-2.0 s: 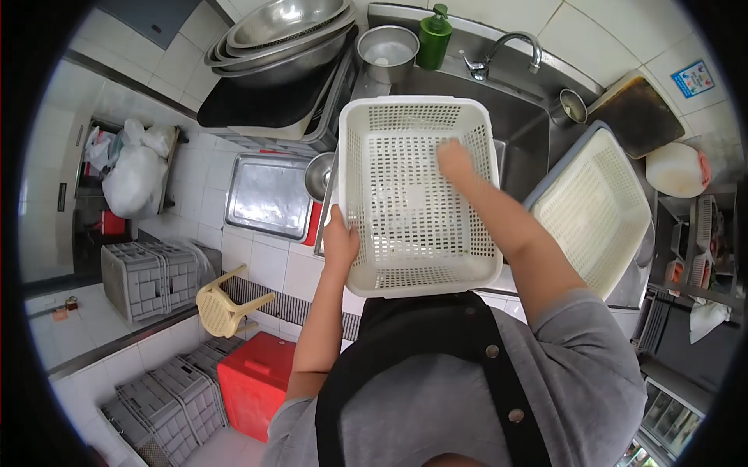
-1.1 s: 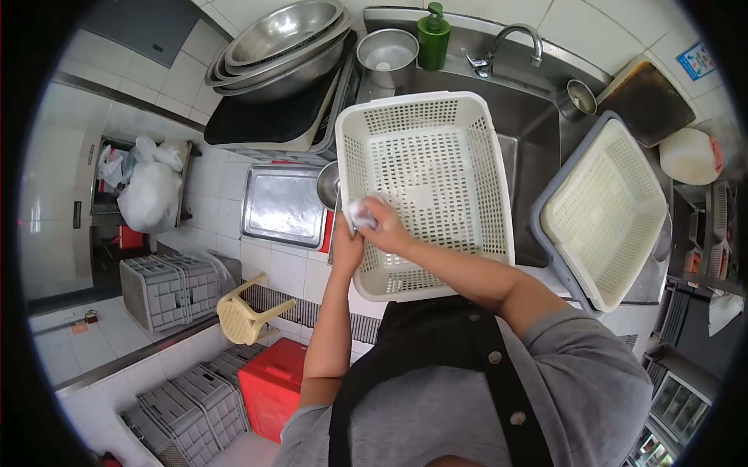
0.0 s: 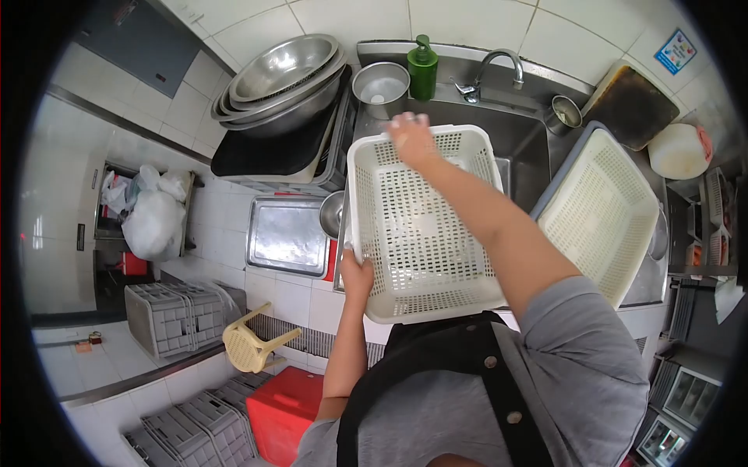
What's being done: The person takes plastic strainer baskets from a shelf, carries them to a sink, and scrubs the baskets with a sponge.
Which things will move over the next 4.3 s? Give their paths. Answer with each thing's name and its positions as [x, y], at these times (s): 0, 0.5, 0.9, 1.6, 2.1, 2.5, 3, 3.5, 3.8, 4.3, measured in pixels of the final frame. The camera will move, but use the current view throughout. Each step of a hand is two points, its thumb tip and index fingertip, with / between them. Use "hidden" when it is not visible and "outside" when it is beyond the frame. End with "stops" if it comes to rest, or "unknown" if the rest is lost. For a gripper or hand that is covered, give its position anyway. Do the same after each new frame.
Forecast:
white plastic strainer basket: [427, 223] [430, 226] [433, 225] [431, 222] [432, 223] [430, 225] [435, 225] [431, 226] [429, 227] [431, 207]
soapy green and white sponge: [404, 124] [475, 133] [390, 225] [424, 274] [445, 212] [466, 186] [485, 257] [454, 166] [382, 172] [406, 250]
left hand: [366, 259]/[356, 245] [367, 259]/[358, 242] [371, 255]/[364, 240] [366, 241]/[360, 227] [365, 242]/[359, 229] [365, 244]/[359, 233] [367, 245]/[362, 235] [370, 251]/[364, 240] [368, 254]/[362, 244] [369, 231]/[364, 222]
right hand: [396, 136]/[395, 129] [464, 147]/[470, 139] [392, 235]/[390, 221] [432, 286]/[427, 281] [453, 219]/[452, 214] [467, 207]/[468, 206] [490, 260]/[489, 258] [451, 163]/[454, 159] [389, 174]/[392, 167] [411, 256]/[408, 243]

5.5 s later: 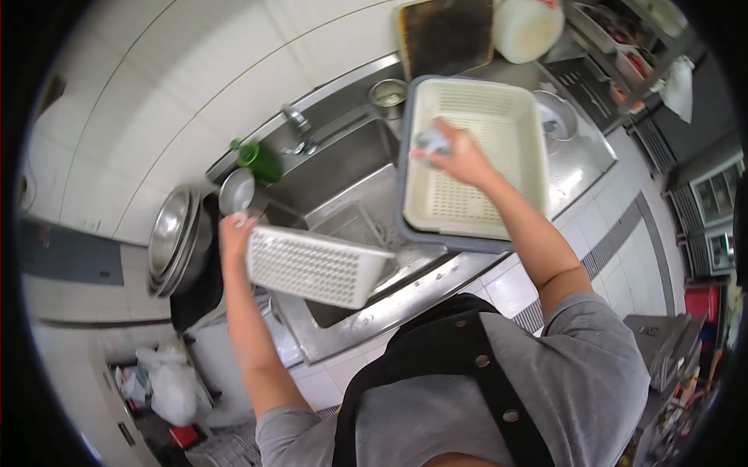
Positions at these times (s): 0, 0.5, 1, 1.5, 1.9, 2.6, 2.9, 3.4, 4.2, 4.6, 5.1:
white plastic strainer basket: [316, 266] [317, 221] [326, 223] [328, 228] [320, 232] [325, 228] [313, 229] [312, 240] [320, 235] [334, 235] [321, 234]
soapy green and white sponge: [432, 142] [552, 115] [539, 115] [378, 134] [307, 166] [306, 231] [325, 146] [285, 247] [337, 133] [312, 159] [337, 161]
left hand: [253, 220]/[247, 225] [225, 242]/[233, 244] [266, 256]/[268, 258] [283, 250]/[292, 257] [279, 260]/[287, 262] [285, 259]/[286, 257] [266, 282]/[271, 283] [269, 265]/[276, 269] [259, 291]/[275, 285] [304, 273]/[307, 273] [276, 253]/[285, 250]
right hand: [426, 153]/[440, 132] [551, 113]/[562, 108] [535, 120]/[538, 111] [399, 143]/[383, 120] [303, 193]/[296, 176] [304, 228]/[299, 212] [311, 153]/[315, 149] [284, 251]/[280, 234] [335, 133]/[335, 130] [311, 172]/[303, 151] [331, 180]/[326, 164]

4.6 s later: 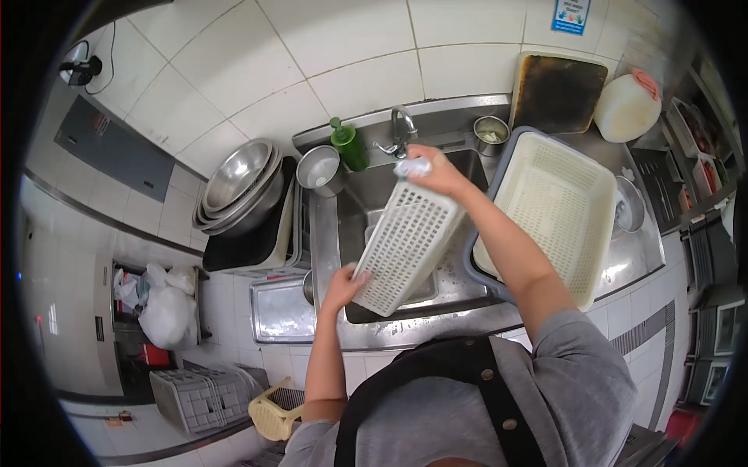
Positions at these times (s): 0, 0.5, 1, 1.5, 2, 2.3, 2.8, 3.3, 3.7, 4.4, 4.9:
white plastic strainer basket: [406, 245] [395, 240] [382, 240] [376, 252] [364, 254] [357, 254] [364, 244] [398, 235] [425, 244] [441, 236] [441, 236]
soapy green and white sponge: [413, 168] [431, 178] [414, 166] [325, 235] [359, 228] [430, 193] [429, 225] [451, 225] [552, 215] [629, 203] [618, 212]
left hand: [362, 268]/[363, 268] [346, 240]/[354, 240] [327, 270]/[332, 270] [314, 259]/[319, 262] [295, 269]/[311, 267] [279, 270]/[299, 265] [295, 259]/[313, 259] [406, 274]/[393, 261] [446, 294]/[451, 286] [437, 236]/[434, 241] [495, 209]/[495, 196]
right hand: [408, 180]/[407, 157] [419, 193]/[420, 176] [414, 169]/[410, 165] [329, 254]/[324, 233] [367, 231]/[371, 207] [417, 204]/[431, 187] [420, 238]/[431, 226] [451, 233]/[459, 218] [552, 224]/[562, 208] [632, 208]/[635, 203] [619, 215]/[622, 213]

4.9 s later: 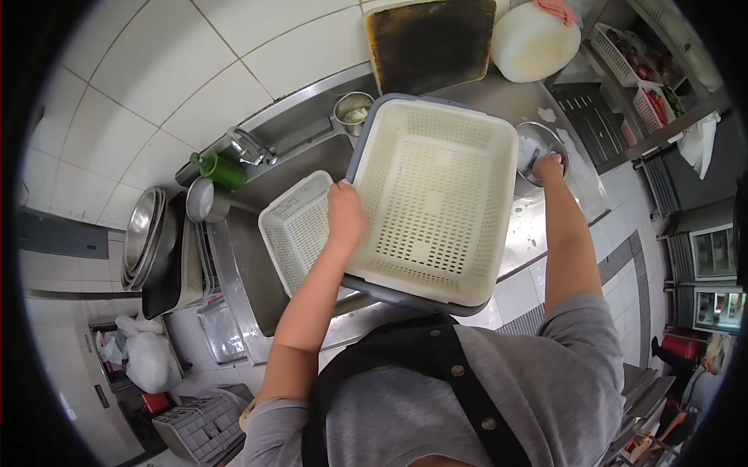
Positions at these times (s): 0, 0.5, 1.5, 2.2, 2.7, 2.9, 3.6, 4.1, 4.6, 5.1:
cream plastic strainer basket: [430, 201] [408, 192] [260, 283] [262, 277] [267, 279] [266, 283] stops
soapy green and white sponge: [539, 160] [539, 156] [265, 262] [241, 301] [225, 243] [228, 255] [255, 239] [276, 228] [267, 234] [288, 280]
left hand: [351, 204]/[348, 190] [331, 206]/[337, 189] [225, 319]/[222, 309] [224, 313]/[216, 303] [227, 315]/[222, 308] stops
right hand: [540, 164]/[545, 160] [538, 161]/[541, 159] [265, 270]/[265, 263] [241, 309]/[237, 302] [233, 248]/[228, 240] [231, 260]/[230, 258] [257, 252]/[260, 248] [272, 242]/[275, 243] [264, 239]/[269, 237] [292, 293]/[295, 290]

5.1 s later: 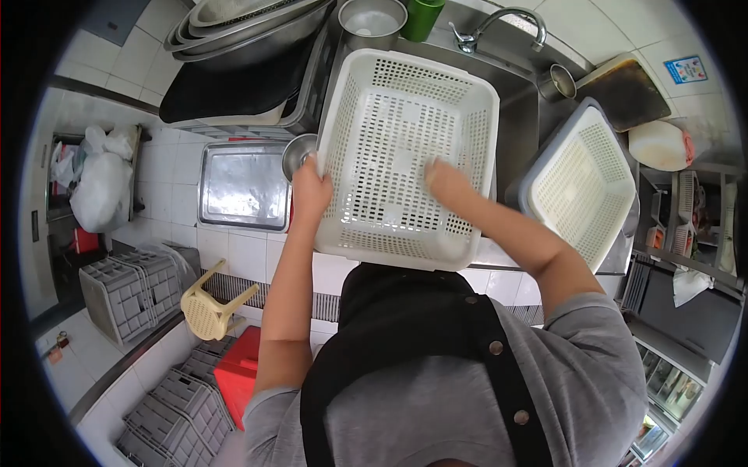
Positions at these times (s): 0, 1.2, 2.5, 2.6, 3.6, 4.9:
cream plastic strainer basket: [404, 160] [404, 158] [407, 160] [409, 160] [409, 155] [420, 170]
soapy green and white sponge: [432, 170] [408, 98] hidden hidden [435, 55] [454, 228]
left hand: [324, 175]/[315, 154] [329, 170]/[323, 160] [330, 164]/[322, 130] [332, 165]/[325, 131] [330, 165]/[328, 135] [342, 168]/[339, 144]
right hand: [431, 186]/[430, 185] [399, 109]/[398, 100] [427, 252]/[427, 249] [379, 241]/[380, 238] [433, 53]/[431, 52] [452, 235]/[455, 230]

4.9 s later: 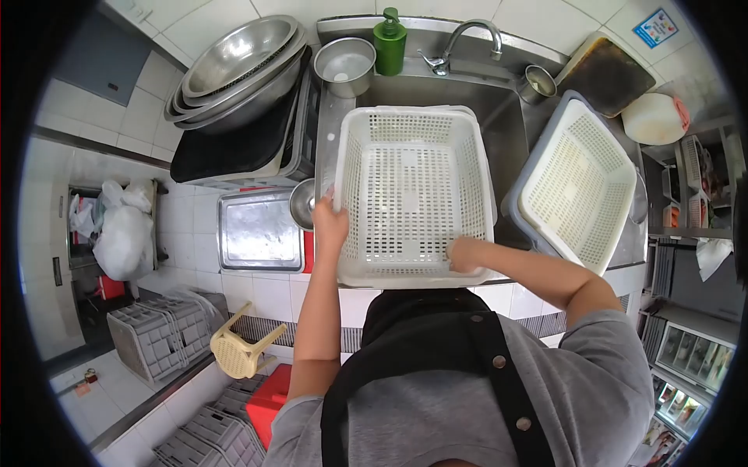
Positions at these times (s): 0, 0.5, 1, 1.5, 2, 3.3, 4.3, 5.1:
cream plastic strainer basket: [411, 198] [415, 193] [435, 147] [420, 176] [412, 177] [426, 164] [416, 164] [408, 173]
soapy green and white sponge: [453, 249] [430, 210] [617, 119] [635, 192] [622, 185] [419, 158] [453, 172] [450, 87]
left hand: [339, 208]/[333, 186] [369, 164]/[364, 151] [369, 134]/[346, 145] [347, 179]/[356, 188] [364, 177]/[367, 190] [401, 175]/[399, 158] [366, 191]/[361, 167] [362, 222]/[359, 195]
right hand: [452, 256]/[455, 251] [442, 228]/[420, 206] [609, 130]/[622, 111] [633, 192]/[641, 190] [616, 189]/[618, 182] [413, 168]/[409, 134] [459, 181]/[448, 150] [455, 88]/[443, 80]

